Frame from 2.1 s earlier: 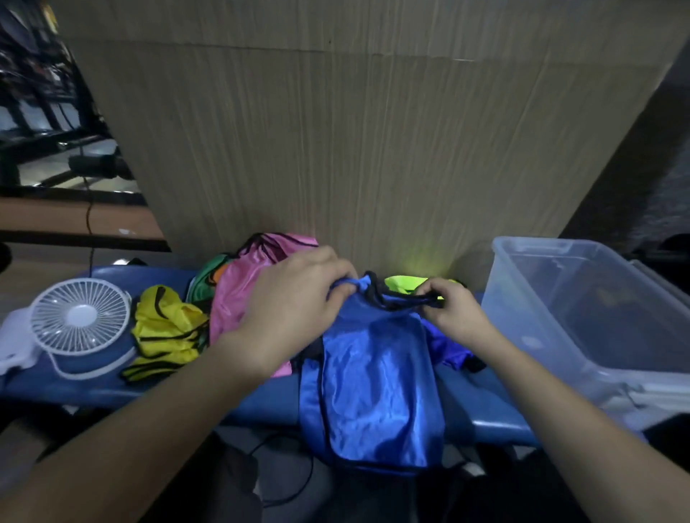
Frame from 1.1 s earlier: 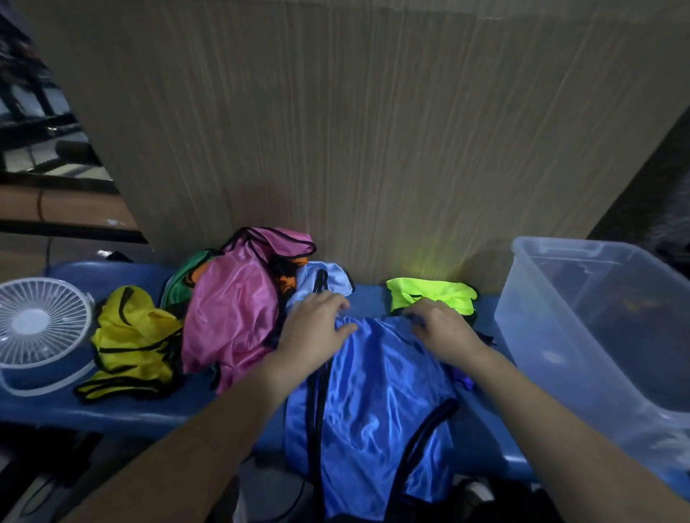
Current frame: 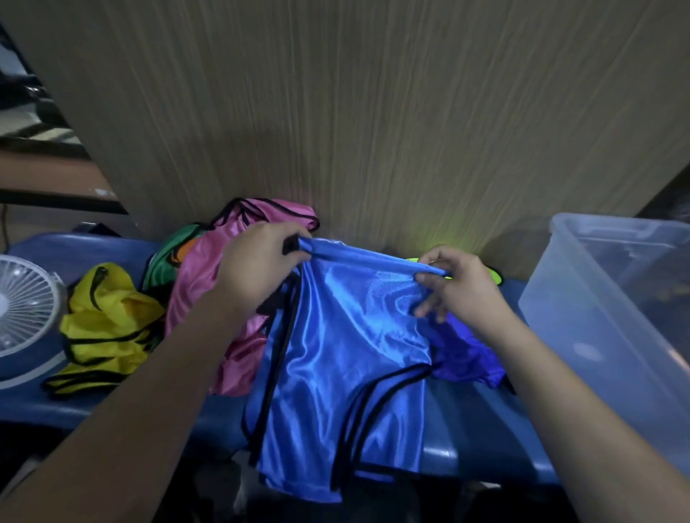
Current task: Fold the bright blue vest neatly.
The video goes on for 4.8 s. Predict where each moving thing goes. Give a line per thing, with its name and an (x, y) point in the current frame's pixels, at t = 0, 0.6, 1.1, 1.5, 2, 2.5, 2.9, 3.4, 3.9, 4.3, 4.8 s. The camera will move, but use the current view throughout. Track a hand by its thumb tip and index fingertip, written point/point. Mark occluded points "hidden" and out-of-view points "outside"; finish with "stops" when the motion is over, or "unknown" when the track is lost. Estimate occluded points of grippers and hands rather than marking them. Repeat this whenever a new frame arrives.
bright blue vest: (345, 361) (352, 352) (367, 375) (366, 376) (357, 382) (326, 385) (317, 366) (317, 350) (327, 351) (339, 340) (339, 350)
left hand: (307, 249)/(309, 234) (297, 282)/(303, 272) (317, 449)/(323, 406) (339, 325)/(333, 298) (321, 355)/(303, 337) (334, 335)/(327, 299) (327, 309)/(329, 302) (305, 302)/(308, 288) (298, 297)/(304, 287) (298, 323)/(310, 305) (290, 321)/(312, 313)
right hand: (420, 276)/(423, 272) (417, 307)/(419, 301) (436, 390)/(422, 374) (401, 307)/(395, 293) (392, 324)/(399, 315) (346, 311)/(347, 294) (352, 322)/(357, 304) (351, 327)/(349, 316) (357, 314)/(353, 296) (368, 326)/(371, 316) (386, 333)/(369, 323)

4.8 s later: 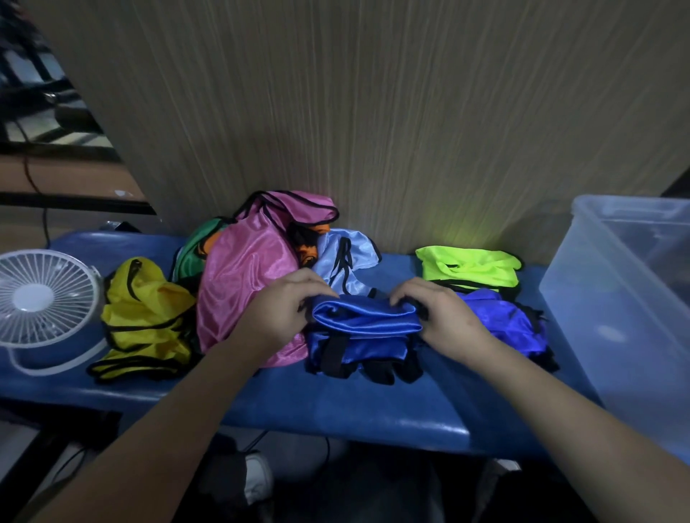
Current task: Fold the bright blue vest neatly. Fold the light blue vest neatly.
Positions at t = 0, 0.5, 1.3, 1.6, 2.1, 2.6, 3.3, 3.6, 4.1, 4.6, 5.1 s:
bright blue vest: (363, 334) (362, 337) (355, 366) (365, 386) (440, 437) (557, 436) (557, 418) (553, 417) (525, 407) (521, 398) (521, 398)
left hand: (315, 307)/(336, 299) (308, 313)/(338, 317) (345, 377)/(343, 321) (350, 397)/(349, 342) (406, 436)/(406, 376) (504, 427)/(491, 367) (507, 405)/(484, 366) (502, 408)/(485, 364) (487, 420)/(488, 363) (452, 376)/(451, 352) (316, 332)/(319, 320)
right hand: (408, 318)/(392, 307) (412, 315)/(390, 309) (363, 388)/(361, 326) (368, 402)/(368, 339) (426, 451)/(420, 377) (514, 436)/(499, 365) (521, 401)/(514, 351) (528, 422)/(505, 358) (517, 461)/(503, 381) (481, 412)/(467, 355) (359, 344)/(354, 309)

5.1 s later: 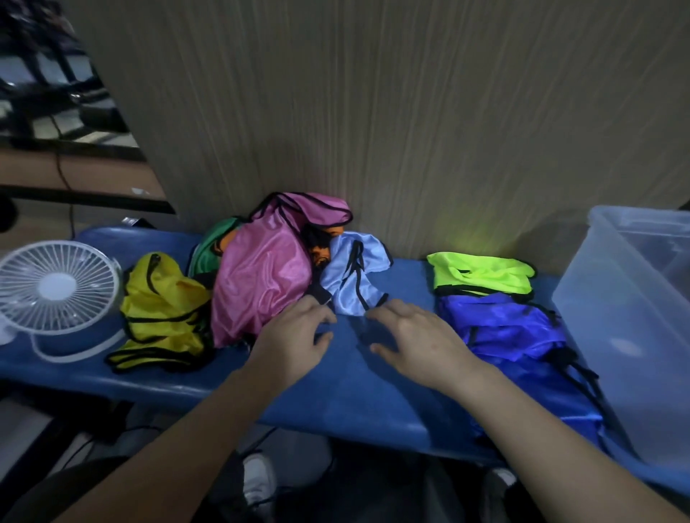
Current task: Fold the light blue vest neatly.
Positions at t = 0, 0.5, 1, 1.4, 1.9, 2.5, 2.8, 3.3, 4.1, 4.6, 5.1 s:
light blue vest: (353, 272) (341, 273) (372, 307) (404, 345) (385, 330) (359, 314) (361, 312) (359, 319) (353, 333) (329, 338) (374, 359)
left hand: (328, 332)/(331, 321) (312, 318)/(302, 294) (333, 339)/(329, 325) (356, 353)/(372, 307) (409, 400)/(393, 305) (355, 303)/(357, 297) (345, 287)/(353, 293) (337, 275)/(337, 283) (336, 324)/(337, 322) (326, 316)/(344, 301) (374, 320)/(377, 322)
right hand: (371, 345)/(366, 311) (365, 309)/(355, 298) (400, 331)/(404, 342) (450, 371)/(446, 371) (404, 331)/(399, 314) (385, 334)/(370, 289) (406, 295)/(403, 308) (400, 318)/(404, 311) (374, 321)/(362, 320) (338, 319)/(345, 321) (391, 291)/(387, 306)

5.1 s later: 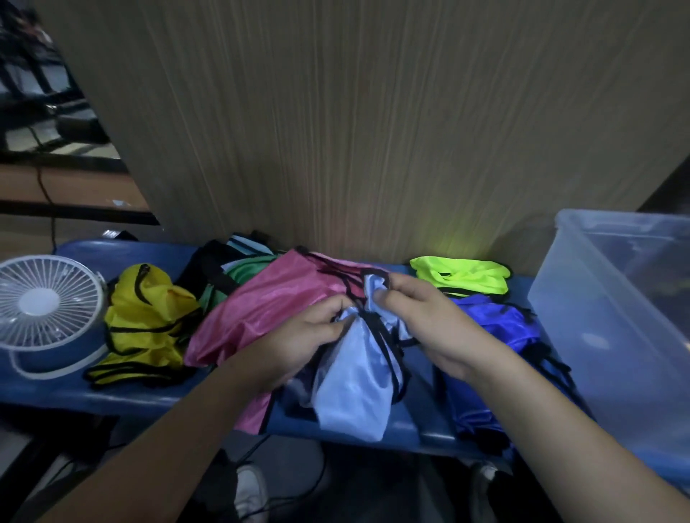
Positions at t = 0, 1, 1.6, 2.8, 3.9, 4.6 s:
light blue vest: (359, 361) (382, 247) hidden outside outside outside
left hand: (357, 323)/(361, 325) (399, 92)/(382, 113) unknown
right hand: (372, 295)/(369, 309) (449, 4)/(439, 48) unknown

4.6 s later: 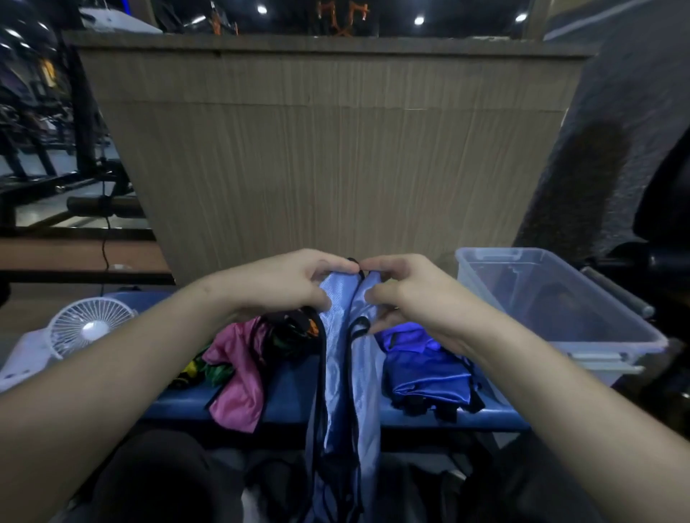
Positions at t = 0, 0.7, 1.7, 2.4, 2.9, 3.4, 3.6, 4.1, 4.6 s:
light blue vest: (347, 394) (347, 386) (347, 400) (347, 409) (314, 410) (321, 412) (316, 408) (322, 412) (314, 404)
left hand: (335, 314)/(374, 273) (317, 301)/(364, 274) (303, 304)/(333, 283) (345, 321)/(336, 319) (333, 297)/(332, 303) (318, 295)/(319, 298) (313, 288)/(315, 292) (309, 294)/(309, 297) (290, 288)/(292, 289)
right hand: (372, 299)/(348, 280) (360, 298)/(364, 265) (344, 306)/(364, 301) (334, 315)/(353, 305) (338, 384)/(350, 363) (332, 389)/(339, 382) (337, 406)/(358, 403) (363, 388)/(363, 372) (369, 405)/(382, 385)

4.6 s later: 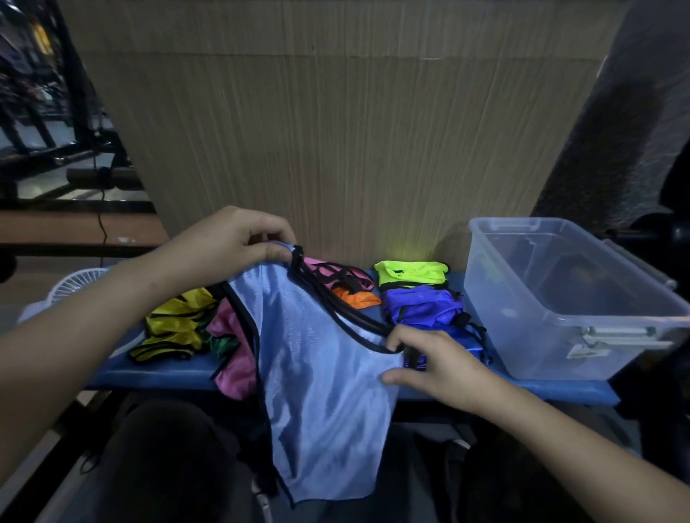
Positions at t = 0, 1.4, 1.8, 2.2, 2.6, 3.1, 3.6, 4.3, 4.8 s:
light blue vest: (321, 377) (338, 346) (333, 288) (335, 259) (337, 249) (340, 306) (346, 339) stops
left hand: (294, 257)/(296, 258) (270, 186)/(263, 196) (286, 132)/(282, 139) (303, 107)/(301, 113) (306, 109)/(305, 115) (318, 196)/(319, 199) (334, 391)/(326, 392) (336, 414)/(323, 416) (350, 384)/(337, 378)
right hand: (378, 379)/(392, 359) (387, 288)/(398, 304) (384, 232)/(387, 240) (379, 194)/(378, 198) (374, 188)/(373, 191) (384, 246)/(387, 247) (390, 325)/(381, 320) (384, 341)/(374, 345) (375, 326)/(371, 333)

